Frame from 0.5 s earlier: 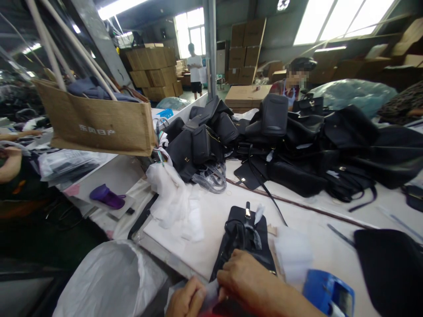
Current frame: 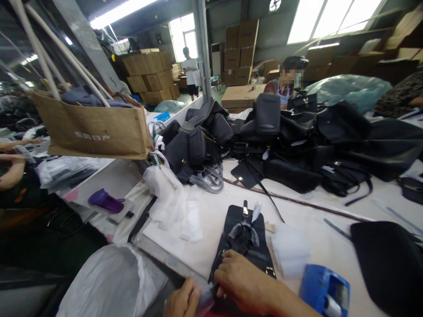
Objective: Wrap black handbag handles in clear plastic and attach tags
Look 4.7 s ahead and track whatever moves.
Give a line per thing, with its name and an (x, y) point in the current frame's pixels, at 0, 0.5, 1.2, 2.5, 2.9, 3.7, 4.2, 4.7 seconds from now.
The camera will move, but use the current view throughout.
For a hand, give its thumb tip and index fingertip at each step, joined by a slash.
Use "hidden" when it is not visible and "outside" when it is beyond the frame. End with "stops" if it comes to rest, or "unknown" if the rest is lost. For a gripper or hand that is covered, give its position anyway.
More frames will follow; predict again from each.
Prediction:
clear plastic strap sleeves: (204, 288) (206, 286) (208, 280) (214, 281) (213, 281) (217, 271) (220, 264) (218, 269)
right hand: (222, 292)/(224, 291) (224, 283)/(225, 278) (221, 280)/(224, 277) (228, 285)/(225, 271) (229, 275)/(231, 270) (235, 273)/(233, 267) (238, 261)/(232, 256) (233, 248)/(229, 246)

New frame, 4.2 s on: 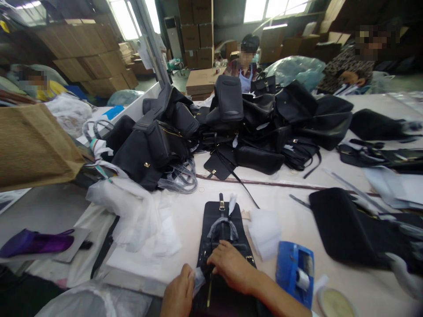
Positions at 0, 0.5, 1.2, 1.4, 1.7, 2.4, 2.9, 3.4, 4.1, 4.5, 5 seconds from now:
clear plastic strap sleeves: (198, 280) (196, 286) (195, 281) (197, 280) (195, 281) (188, 284) (190, 290) (191, 294) (195, 286) (188, 299) outside
left hand: (191, 272)/(194, 282) (190, 287)/(192, 290) (187, 282)/(191, 287) (188, 281)/(193, 284) (187, 278)/(191, 285) (185, 274)/(183, 288) (184, 280)/(184, 293) (185, 281)/(187, 291) (192, 289)/(193, 290) (187, 308)/(186, 284) unknown
right hand: (216, 270)/(209, 266) (209, 257)/(206, 255) (214, 253)/(211, 252) (213, 249)/(212, 253) (213, 249)/(210, 255) (206, 279)/(205, 279) (202, 288)/(201, 287) (194, 298)/(197, 301) (196, 279)/(194, 293) (188, 272)/(189, 277) (189, 278)/(186, 281)

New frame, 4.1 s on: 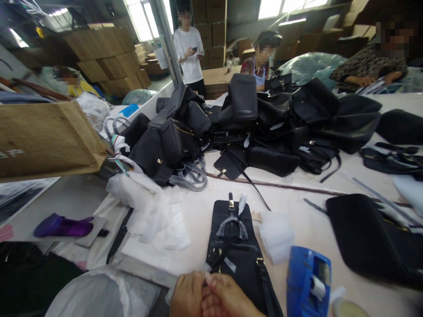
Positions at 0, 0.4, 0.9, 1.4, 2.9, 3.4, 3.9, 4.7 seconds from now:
black handbag panel with straps and gold buckles: (235, 258) (235, 259) (234, 260) (233, 260) (235, 253) (236, 251) (237, 244) (238, 241)
clear plastic strap sleeves: (206, 281) (199, 293) (171, 306) (186, 302) hidden (209, 271) (217, 256) (223, 249)
left hand: (203, 284)/(204, 286) (198, 302)/(197, 278) unknown
right hand: (209, 274)/(205, 288) (201, 267)/(200, 272) (201, 273)/(197, 275) (201, 275)/(198, 277) (217, 255)/(212, 260) (220, 250)/(216, 252) (225, 239)/(224, 237) (231, 243)/(231, 244)

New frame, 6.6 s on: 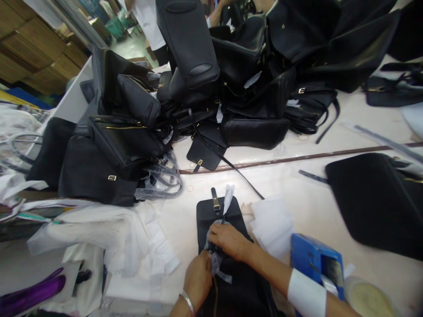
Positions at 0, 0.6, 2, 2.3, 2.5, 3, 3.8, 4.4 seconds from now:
black handbag panel with straps and gold buckles: (225, 261) (226, 260) (225, 254) stops
clear plastic strap sleeves: (215, 262) (216, 258) (220, 258) (220, 262) (220, 261) (214, 263) (212, 273) (213, 269)
left hand: (209, 255)/(214, 265) (211, 251)/(214, 257) (219, 265)/(220, 271) (222, 266)/(220, 274) (222, 261)/(220, 268) (207, 271)/(210, 271) (209, 281)/(206, 278) (211, 280)/(208, 272)
right hand: (213, 241)/(213, 243) (229, 247)/(229, 246) (235, 248)/(231, 251) (237, 247)/(233, 248) (238, 243)/(231, 241) (225, 241)/(216, 240) (217, 253)/(214, 255) (215, 244)/(212, 244)

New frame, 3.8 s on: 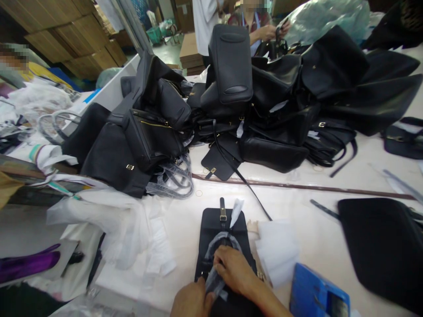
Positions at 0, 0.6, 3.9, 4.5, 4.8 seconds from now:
black handbag panel with straps and gold buckles: (225, 266) (225, 266) (232, 298) outside outside
clear plastic strap sleeves: (213, 284) (214, 281) (175, 223) (215, 184) (214, 183)
left hand: (209, 292)/(205, 288) (212, 291)/(208, 283) (168, 283)/(172, 284) (222, 216)/(222, 217) (251, 267)/(253, 260)
right hand: (221, 264)/(218, 265) (219, 254)/(216, 254) (222, 250)/(218, 241) (294, 282)/(281, 256) (286, 274)/(277, 269)

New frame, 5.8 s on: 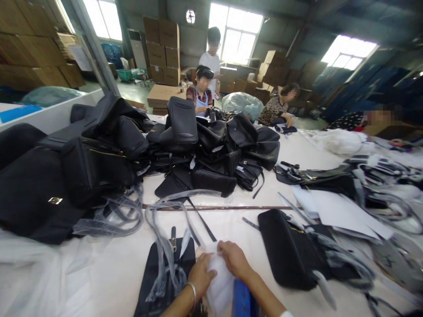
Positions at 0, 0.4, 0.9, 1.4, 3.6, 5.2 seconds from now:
black handbag panel with straps and gold buckles: (169, 286) (169, 286) (169, 286) outside outside outside
small white wrapping sheet: (219, 277) (224, 232) outside outside outside outside
left hand: (215, 276)/(216, 255) (210, 276)/(216, 258) outside/(160, 305) outside outside outside
right hand: (224, 252)/(220, 253) (234, 229)/(233, 229) (171, 303)/(172, 285) outside outside outside

